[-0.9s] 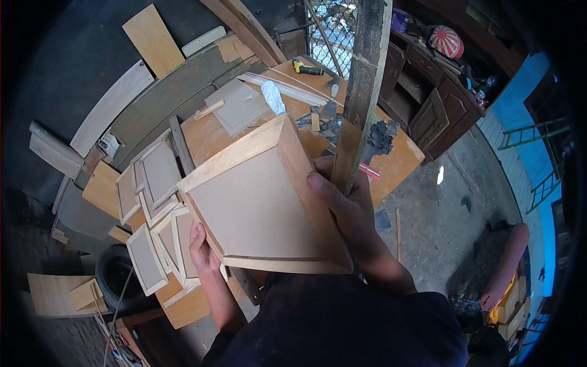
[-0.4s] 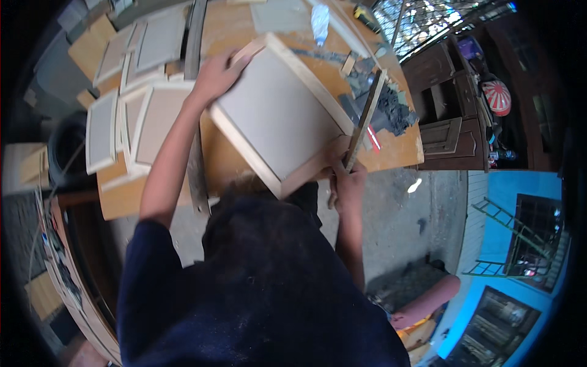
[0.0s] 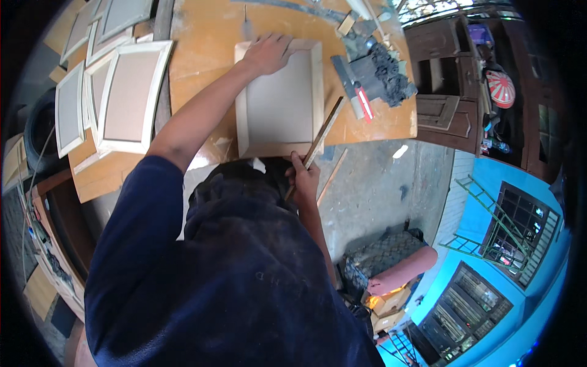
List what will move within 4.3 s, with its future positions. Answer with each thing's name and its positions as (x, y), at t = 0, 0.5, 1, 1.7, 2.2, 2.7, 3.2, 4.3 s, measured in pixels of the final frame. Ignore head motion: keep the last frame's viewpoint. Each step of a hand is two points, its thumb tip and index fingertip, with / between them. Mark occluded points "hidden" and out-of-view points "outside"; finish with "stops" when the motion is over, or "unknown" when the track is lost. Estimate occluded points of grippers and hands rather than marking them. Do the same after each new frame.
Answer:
long flat sanding stick: (317, 143) (320, 143) (320, 137) (317, 178) (313, 173) (308, 170) (299, 159) (294, 146)
left hand: (292, 49)/(289, 39) (272, 119)/(274, 97) (267, 123)/(267, 100) unknown
right hand: (295, 151)/(291, 156) (300, 150)/(298, 152) (302, 146)/(301, 148) (304, 182)/(300, 191) (301, 181)/(295, 186) (300, 179)/(292, 184) (300, 171)/(289, 179) (292, 158)/(280, 169)

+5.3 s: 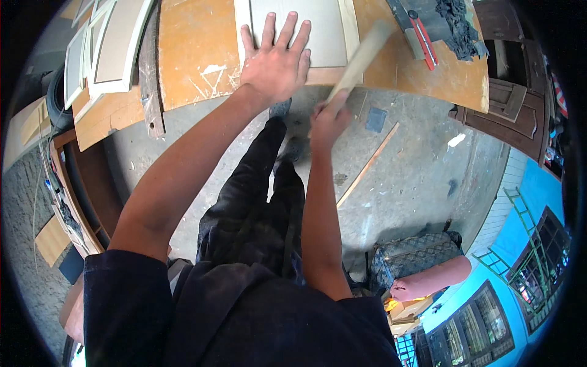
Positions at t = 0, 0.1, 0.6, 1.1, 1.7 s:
long flat sanding stick: (350, 77) (353, 81) (327, 109) (369, 75) (350, 83)
right hand: (336, 96)/(315, 114) (338, 102)/(317, 120) (322, 118)/(298, 137) (356, 90)/(331, 107) (346, 102)/(322, 118)

